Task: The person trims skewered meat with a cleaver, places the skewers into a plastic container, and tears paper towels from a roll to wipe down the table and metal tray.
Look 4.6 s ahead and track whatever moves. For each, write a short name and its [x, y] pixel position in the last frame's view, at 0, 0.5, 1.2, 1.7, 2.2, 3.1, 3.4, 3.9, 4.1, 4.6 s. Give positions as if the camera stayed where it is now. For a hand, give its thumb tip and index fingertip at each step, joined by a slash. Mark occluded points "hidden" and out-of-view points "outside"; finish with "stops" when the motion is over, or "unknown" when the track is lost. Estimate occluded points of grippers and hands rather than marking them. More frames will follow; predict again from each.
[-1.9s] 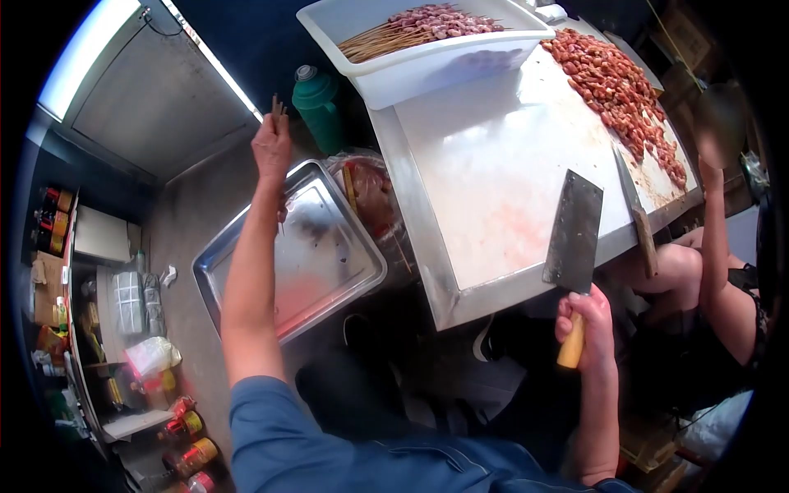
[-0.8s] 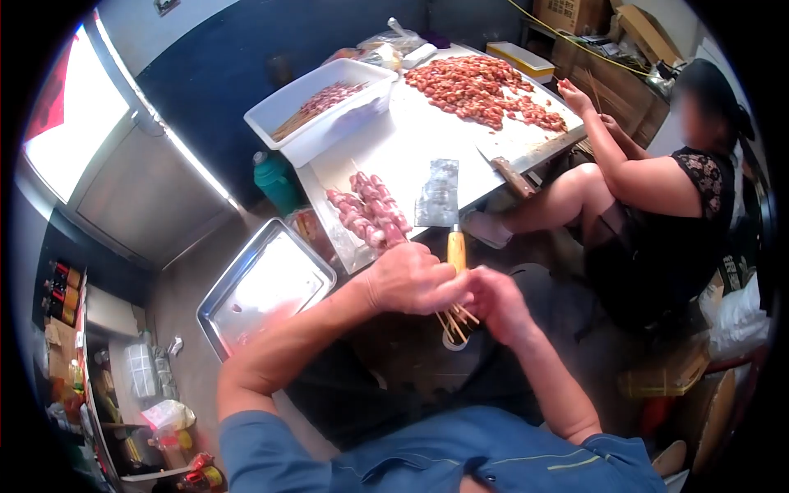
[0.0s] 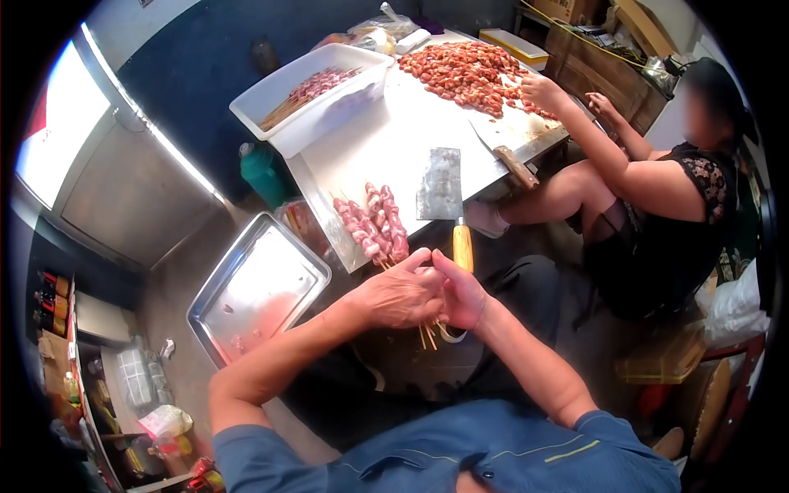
bunch of meat skewers: [381, 239] [387, 238] [388, 227] [369, 139] [384, 154] [386, 225] stops
left hand: [434, 312]/[430, 309] [413, 307]/[418, 302] [393, 279]/[390, 265] [393, 205]/[381, 169] [392, 206]/[386, 183] [404, 246]/[414, 254] [383, 238]/[408, 250] [387, 235]/[406, 251] [397, 245]/[422, 260] [411, 257]/[429, 264]
right hand: [436, 251]/[408, 271] [415, 260]/[393, 272] [392, 273]/[387, 281] [361, 195]/[356, 193] [357, 193]/[353, 198] [421, 276]/[404, 297] [419, 280]/[403, 291] [416, 280]/[403, 290] [416, 279]/[403, 291] [427, 301]/[423, 323]

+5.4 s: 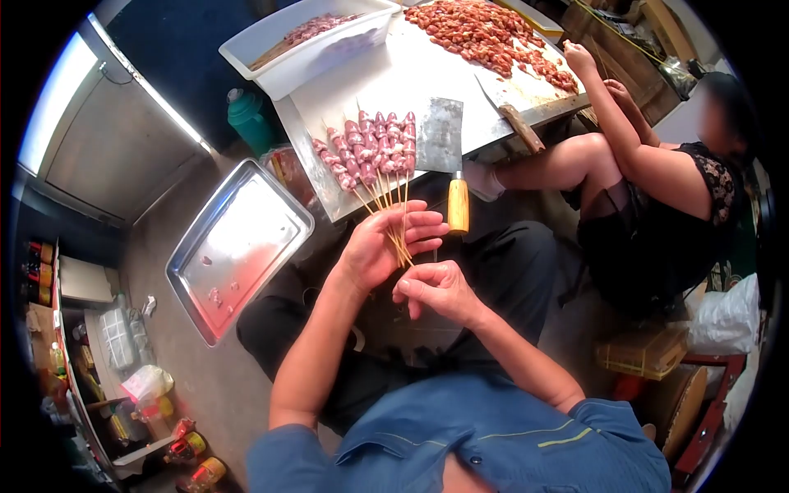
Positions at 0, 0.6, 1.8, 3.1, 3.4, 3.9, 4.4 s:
cleaver with yellow wooden handle: [443, 153] [443, 153] [443, 153] [470, 151] [439, 108] [463, 144] [465, 139]
left hand: [400, 206]/[426, 204] [402, 218]/[429, 199] [401, 215]/[424, 200] [404, 199]/[416, 200] [408, 199]/[417, 200] [406, 190]/[412, 205] [412, 193]/[421, 204]
right hand: [403, 285]/[397, 295] [431, 249]/[416, 262] [403, 260]/[400, 280] [476, 197]/[476, 189] [464, 153]/[467, 126] [494, 170]/[489, 149] [494, 161]/[488, 138]

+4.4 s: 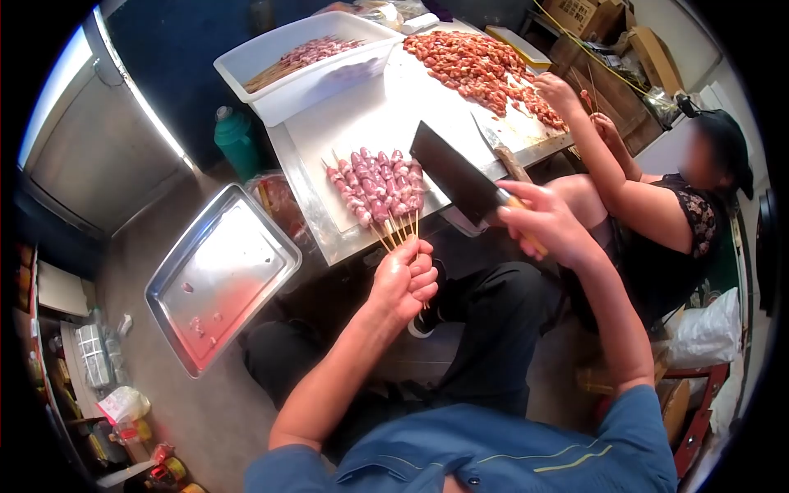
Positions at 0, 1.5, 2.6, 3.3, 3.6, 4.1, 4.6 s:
cleaver with yellow wooden handle: [469, 185] [443, 152] [429, 146] [411, 176] [446, 194] [427, 164] [413, 150]
right hand: [503, 213]/[494, 187] [490, 178]/[477, 161] [484, 175]/[471, 158] [463, 191]/[449, 178] [497, 213]/[483, 202] [471, 187]/[463, 177] [460, 165]/[454, 157]

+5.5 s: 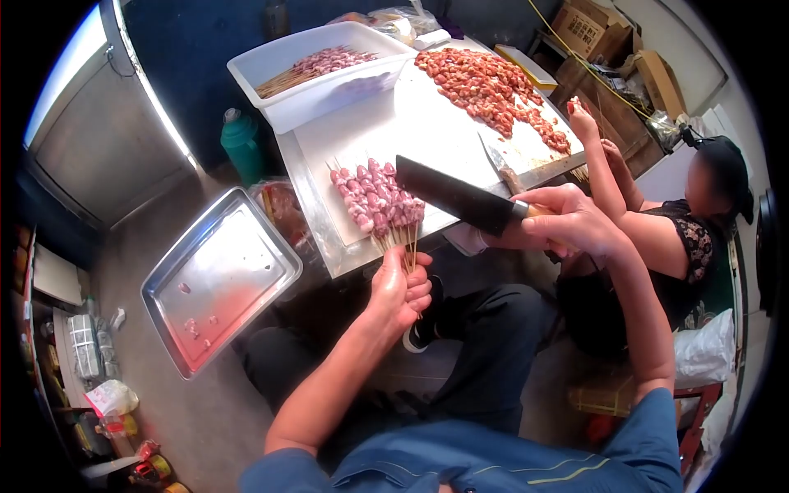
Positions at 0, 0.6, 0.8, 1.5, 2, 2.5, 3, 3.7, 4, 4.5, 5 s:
cleaver with yellow wooden handle: [473, 202] [481, 216] [431, 174] [383, 157] [397, 161] [419, 172] [427, 195] [401, 164] [411, 183] [397, 189] [382, 180]
right hand: [529, 222]/[515, 214] [531, 236]/[518, 226] [490, 207]/[472, 194] [437, 184]/[432, 176] [459, 187]/[448, 178] [480, 193]/[471, 192] [481, 209]/[471, 207] [460, 187]/[450, 179] [463, 198]/[458, 194] [451, 206]/[445, 197] [450, 208]/[437, 192]

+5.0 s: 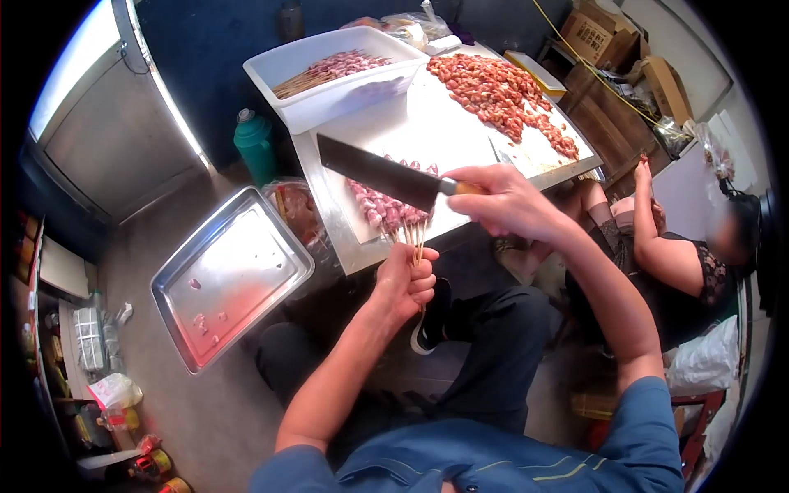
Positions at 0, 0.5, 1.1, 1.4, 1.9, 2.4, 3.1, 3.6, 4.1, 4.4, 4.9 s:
cleaver with yellow wooden handle: [398, 179] [434, 194] [443, 205] [457, 224] [428, 218] [429, 194] [458, 209] [461, 183] [481, 184] [497, 215] [478, 208]
bunch of meat skewers: [398, 214] [399, 214] [399, 216] [396, 198] [397, 197] [397, 210] stops
right hand: [463, 207]/[450, 192] [498, 223]/[483, 208] [504, 232]/[490, 219] [510, 242]/[498, 230] [485, 239]/[473, 222] [489, 224]/[479, 212] [506, 237]/[497, 232] [509, 215]/[499, 209] [529, 218]/[518, 210] [540, 237]/[531, 235] [520, 237]/[513, 237]

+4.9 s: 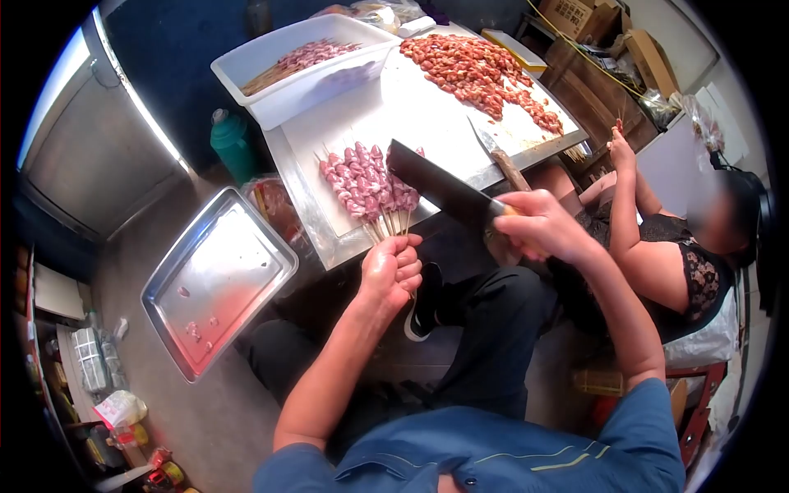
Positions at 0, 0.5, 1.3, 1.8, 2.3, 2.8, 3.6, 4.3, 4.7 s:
cleaver with yellow wooden handle: [457, 194] [447, 167] [497, 207] [464, 233] [443, 223] [445, 219] [465, 191] [469, 184] [460, 178]
bunch of meat skewers: [376, 196] [377, 195] [340, 175] [339, 190] [342, 195] [355, 209] [366, 202] stops
right hand: [504, 223]/[497, 222] [485, 197]/[487, 205] [532, 261]/[518, 242] [494, 281]/[479, 266] [471, 256]/[456, 251] [477, 247]/[464, 246] [504, 219]/[501, 228] [514, 216]/[506, 219] [499, 204]/[500, 212]

